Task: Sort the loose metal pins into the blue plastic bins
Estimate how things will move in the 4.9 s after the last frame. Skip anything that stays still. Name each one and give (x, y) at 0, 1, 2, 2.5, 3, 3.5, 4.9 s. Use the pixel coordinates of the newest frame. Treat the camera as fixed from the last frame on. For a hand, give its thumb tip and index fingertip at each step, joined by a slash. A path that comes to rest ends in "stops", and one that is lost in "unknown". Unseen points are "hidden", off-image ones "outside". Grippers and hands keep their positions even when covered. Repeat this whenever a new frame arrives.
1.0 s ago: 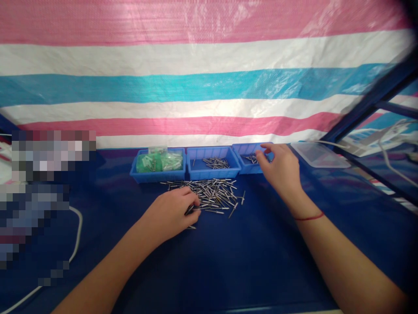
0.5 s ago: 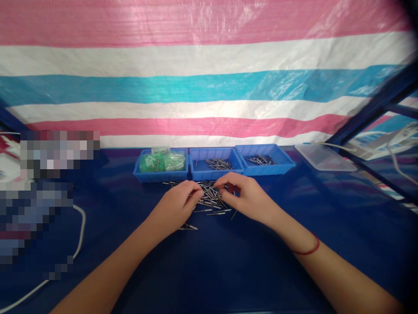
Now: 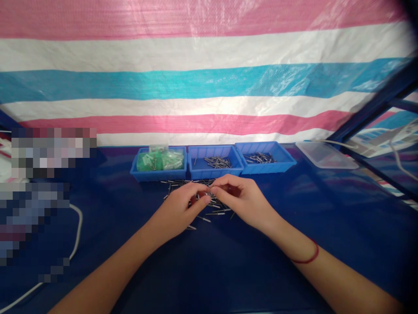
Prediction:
metal pin: (209, 187) (228, 159) hidden hidden hidden hidden hidden
left hand: (209, 198)/(211, 197) (207, 202)/(209, 199) (203, 193)/(207, 194) (204, 189)/(205, 190) (201, 188)/(202, 189) (205, 204)/(209, 203) (204, 190)/(203, 189)
right hand: (212, 190)/(210, 191) (229, 168)/(226, 172) (207, 199)/(207, 208) (206, 196)/(204, 203) (212, 191)/(211, 192) (261, 150)/(259, 148) (209, 195)/(205, 200)

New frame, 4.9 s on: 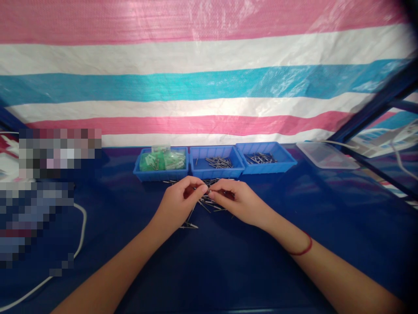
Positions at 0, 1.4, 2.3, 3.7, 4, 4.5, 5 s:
left hand: (206, 189)/(204, 188) (204, 204)/(205, 205) (209, 192)/(209, 191) (206, 200)/(210, 195) (207, 208)/(208, 208) (203, 193)/(206, 194) (205, 188)/(206, 188)
right hand: (210, 194)/(207, 199) (254, 156)/(253, 150) (211, 191)/(211, 191) (258, 149)/(249, 153) (242, 159)/(235, 163) (215, 197)/(216, 205) (214, 195)/(211, 198)

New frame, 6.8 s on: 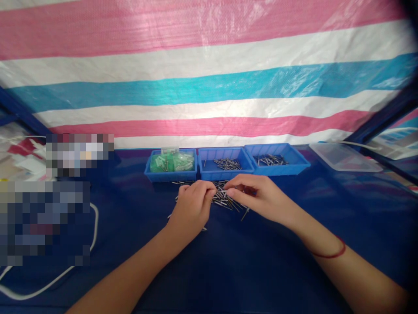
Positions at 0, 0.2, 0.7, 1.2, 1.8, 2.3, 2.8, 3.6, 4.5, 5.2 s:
metal pin: hidden hidden hidden hidden hidden hidden hidden (228, 181) (220, 190) hidden
left hand: (213, 191)/(216, 195) (213, 188)/(215, 185) (216, 189)/(214, 178) (217, 192)/(217, 179) (210, 203)/(211, 196) (203, 221)/(200, 194) (221, 215)/(213, 187) (225, 195)/(227, 199) (221, 194)/(222, 191) (241, 234)/(242, 233)
right hand: (229, 192)/(226, 194) (227, 192)/(224, 196) (223, 195)/(219, 198) (228, 189)/(229, 190) (268, 160)/(263, 155) (249, 213)/(246, 201) (237, 195)/(239, 198) (229, 188)/(224, 186) (230, 190)/(230, 196) (259, 159)/(251, 167)

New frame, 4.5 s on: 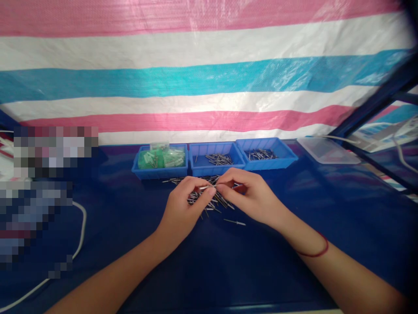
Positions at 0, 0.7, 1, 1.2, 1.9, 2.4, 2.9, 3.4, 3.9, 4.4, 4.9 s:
metal pin: (235, 222) (236, 232) (224, 203) (212, 192) (210, 182) hidden hidden hidden hidden hidden hidden
metal pin: hidden hidden hidden hidden hidden hidden hidden hidden (210, 190) (209, 181) (211, 189)
left hand: (210, 191)/(211, 188) (231, 229)/(232, 229) (217, 204)/(217, 205) (209, 193)/(213, 191) (205, 186)/(207, 184) (209, 194)/(213, 190) (204, 201)/(209, 200) (204, 200)/(204, 198) (207, 194)/(207, 197) (203, 186)/(205, 188) (211, 193)/(210, 193)
right hand: (219, 187)/(219, 192) (248, 153)/(240, 162) (221, 183)/(222, 194) (215, 195)/(216, 205) (215, 188)/(212, 191) (230, 172)/(231, 178) (249, 156)/(247, 151) (224, 184)/(223, 188) (215, 196)/(213, 194) (215, 182)/(213, 185) (214, 186)/(213, 187)

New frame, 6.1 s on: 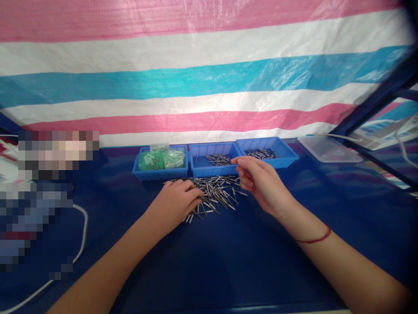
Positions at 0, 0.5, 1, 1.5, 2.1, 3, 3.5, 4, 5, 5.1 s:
metal pin: hidden hidden (207, 191) (209, 187) (211, 173) hidden hidden hidden hidden hidden
left hand: (201, 200)/(203, 197) (202, 206)/(193, 204) (204, 194)/(203, 197) (212, 197)/(212, 195) (209, 194)/(208, 187) (203, 206)/(200, 208) (205, 190)/(205, 190) (205, 190)/(204, 170) (185, 212)/(182, 209) (186, 212)/(183, 213)
right hand: (238, 162)/(234, 163) (223, 177)/(218, 179) (211, 194)/(210, 197) (212, 189)/(209, 193) (221, 179)/(217, 184) (221, 182)/(218, 187) (211, 198)/(209, 202) (210, 196)/(213, 194) (244, 159)/(242, 152) (230, 173)/(226, 168)

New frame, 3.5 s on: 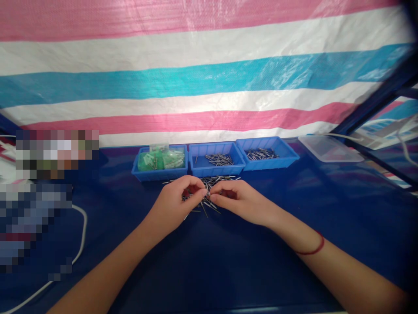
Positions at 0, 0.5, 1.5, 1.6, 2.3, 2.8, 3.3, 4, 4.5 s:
metal pin: hidden hidden hidden hidden (209, 190) (204, 190) (209, 175) hidden hidden
left hand: (205, 191)/(204, 191) (204, 191)/(203, 171) (185, 213)/(182, 209) (185, 213)/(182, 214) (206, 195)/(204, 197) (204, 193)/(203, 192) (206, 194)/(205, 195) (195, 214)/(193, 214) (199, 197)/(204, 193)
right hand: (210, 198)/(209, 203) (209, 197)/(212, 195) (244, 159)/(242, 152) (230, 173)/(226, 168) (213, 185)/(211, 189) (214, 191)/(209, 191) (213, 187)/(209, 192) (226, 168)/(221, 179) (208, 192)/(207, 198)

